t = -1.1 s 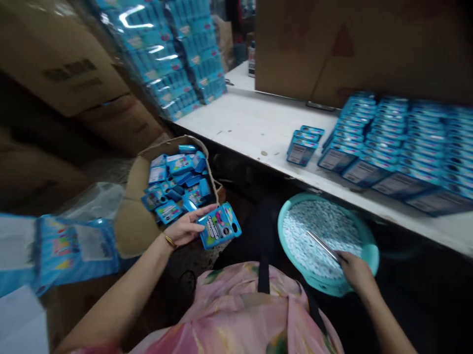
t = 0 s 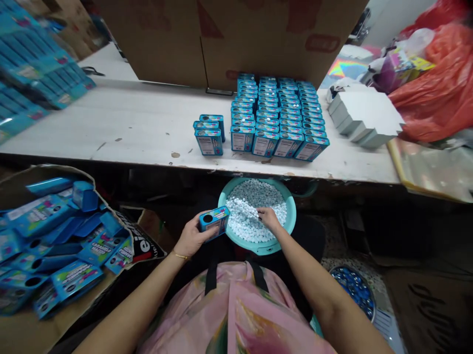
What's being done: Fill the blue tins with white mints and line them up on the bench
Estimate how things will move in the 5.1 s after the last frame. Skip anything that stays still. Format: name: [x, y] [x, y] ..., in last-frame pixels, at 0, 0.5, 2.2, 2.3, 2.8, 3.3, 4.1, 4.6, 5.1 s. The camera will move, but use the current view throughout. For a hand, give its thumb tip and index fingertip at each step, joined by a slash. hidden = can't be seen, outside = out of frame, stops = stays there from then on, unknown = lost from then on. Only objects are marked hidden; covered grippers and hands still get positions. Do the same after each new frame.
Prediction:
blue mint tin: [214, 221] [242, 209] [239, 209] [238, 209] [230, 209] [219, 207] [242, 207] [235, 204] [221, 201]
metal scoop: [248, 210] [262, 208] [258, 207] [256, 207] [269, 211] [249, 214] [254, 204] [272, 205] [243, 212]
left hand: [217, 227]/[213, 213] [243, 217]/[244, 202] [240, 214]/[243, 201] [240, 216]/[243, 202] [229, 217]/[230, 202] [222, 214]/[218, 201] [241, 215]/[244, 201] [236, 211]/[236, 198] [224, 207]/[220, 196]
right hand: [260, 214]/[253, 212] [279, 208]/[272, 211] [277, 206]/[270, 211] [274, 207]/[268, 207] [284, 214]/[275, 215] [259, 220]/[251, 218] [271, 202]/[263, 202] [290, 208]/[281, 207] [256, 217]/[251, 215]

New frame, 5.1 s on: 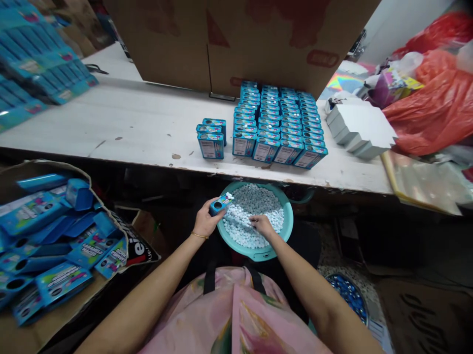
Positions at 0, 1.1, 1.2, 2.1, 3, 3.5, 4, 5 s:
blue mint tin: [220, 205] [239, 213] [235, 211] [219, 206] [236, 212] [215, 187] [208, 154] [211, 145]
blue mint tin: [112, 259] [112, 259] [112, 259] [112, 259] [112, 259] [112, 259] [112, 259] [120, 265]
metal scoop: [241, 216] [254, 213] [257, 213] [246, 214] [255, 211] [274, 217] [266, 225] [256, 233]
left hand: [224, 212]/[219, 200] [238, 219]/[241, 205] [236, 217]/[239, 204] [222, 214]/[218, 202] [233, 221]/[239, 206] [215, 195]/[213, 180] [208, 159]/[202, 148] [125, 270]/[119, 253]
right hand: [254, 222]/[249, 220] [274, 214]/[269, 217] [280, 214]/[270, 215] [260, 219]/[255, 217] [274, 214]/[269, 215] [291, 220]/[282, 218] [280, 229]/[272, 228] [262, 241]/[264, 236]

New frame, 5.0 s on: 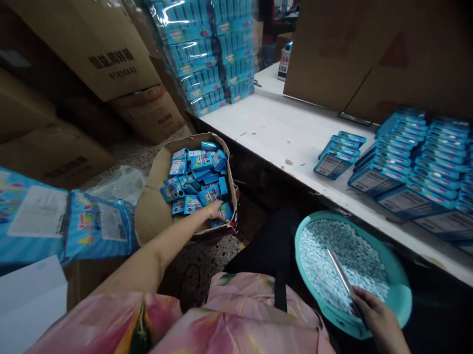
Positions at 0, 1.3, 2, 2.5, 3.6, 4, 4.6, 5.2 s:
blue mint tin: [222, 213] [271, 247] [328, 241] [328, 243] [312, 218] [326, 235] [321, 230] [311, 219]
metal scoop: [342, 276] [322, 247] [373, 265] [374, 262] [327, 246] [371, 257] [381, 261] [328, 245]
left hand: [224, 219]/[224, 206] [275, 257]/[280, 241] [334, 251]/[336, 237] [331, 253]/[338, 241] [321, 229]/[315, 214] [329, 243]/[335, 231] [323, 238]/[326, 225] [318, 230]/[314, 216]
right hand: [351, 293]/[351, 289] [330, 261]/[323, 252] [408, 291]/[384, 275] [399, 269]/[389, 269] [342, 259]/[334, 254] [409, 281]/[387, 269] [420, 291]/[398, 280] [342, 261]/[335, 251]

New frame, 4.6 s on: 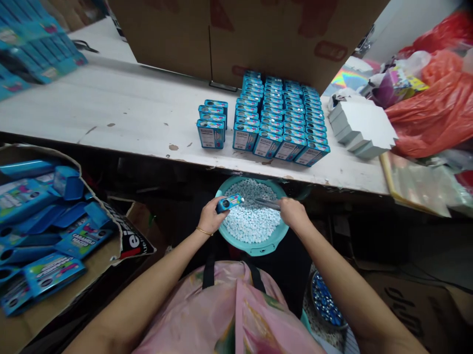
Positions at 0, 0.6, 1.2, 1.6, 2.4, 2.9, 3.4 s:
blue mint tin: [228, 204] [216, 199] [236, 211] [225, 203] [230, 203] [234, 210] [225, 206]
metal scoop: [266, 203] [241, 210] [252, 211] [259, 209] [254, 207] [249, 210] [258, 214]
left hand: [228, 211]/[226, 198] [219, 207]/[214, 197] [235, 217]/[238, 204] [224, 211]/[222, 199] [228, 211]/[226, 198] [233, 216]/[235, 204] [223, 215]/[222, 202]
right hand: [285, 208]/[277, 208] [252, 216]/[248, 211] [269, 213]/[264, 216] [275, 214]/[270, 213] [270, 214]/[262, 210] [266, 210]/[262, 214] [273, 216]/[266, 216]

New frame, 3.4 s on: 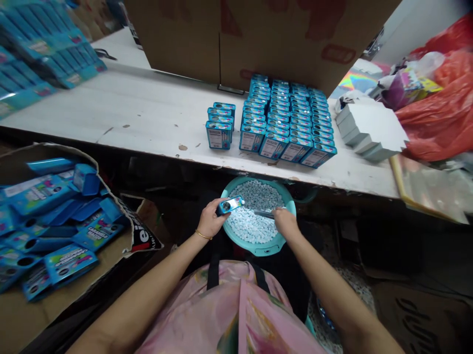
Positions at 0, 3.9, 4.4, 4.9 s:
blue mint tin: [219, 136] hidden [236, 105] [236, 105]
blue mint tin: [70, 263] hidden hidden [28, 295]

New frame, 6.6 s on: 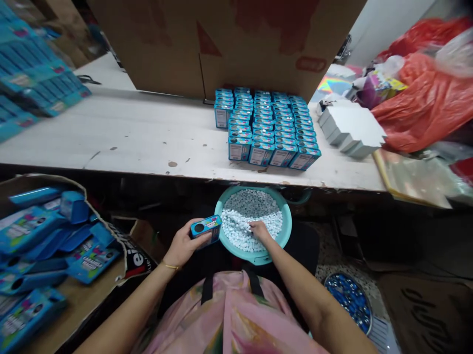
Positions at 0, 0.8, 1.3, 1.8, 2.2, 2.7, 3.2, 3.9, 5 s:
blue mint tin: [205, 229] [241, 216] [235, 212] [215, 208] [235, 216] [234, 214] [219, 210] [235, 219] [218, 211]
metal scoop: [239, 221] [255, 214] [267, 214] [242, 221] [254, 215] [257, 214] [238, 224] [251, 218] [242, 224]
left hand: [209, 235]/[206, 222] [245, 223]/[243, 211] [236, 218]/[233, 208] [221, 215]/[214, 206] [238, 220]/[236, 209] [237, 220]/[234, 209] [222, 215]/[217, 205] [238, 225]/[238, 213] [223, 218]/[217, 208]
right hand: [251, 229]/[245, 229] [270, 213]/[267, 215] [282, 218]/[276, 219] [255, 227]/[250, 224] [273, 216]/[264, 219] [277, 214]/[271, 216] [248, 230]/[242, 229] [271, 219]/[261, 219] [254, 233]/[250, 235]

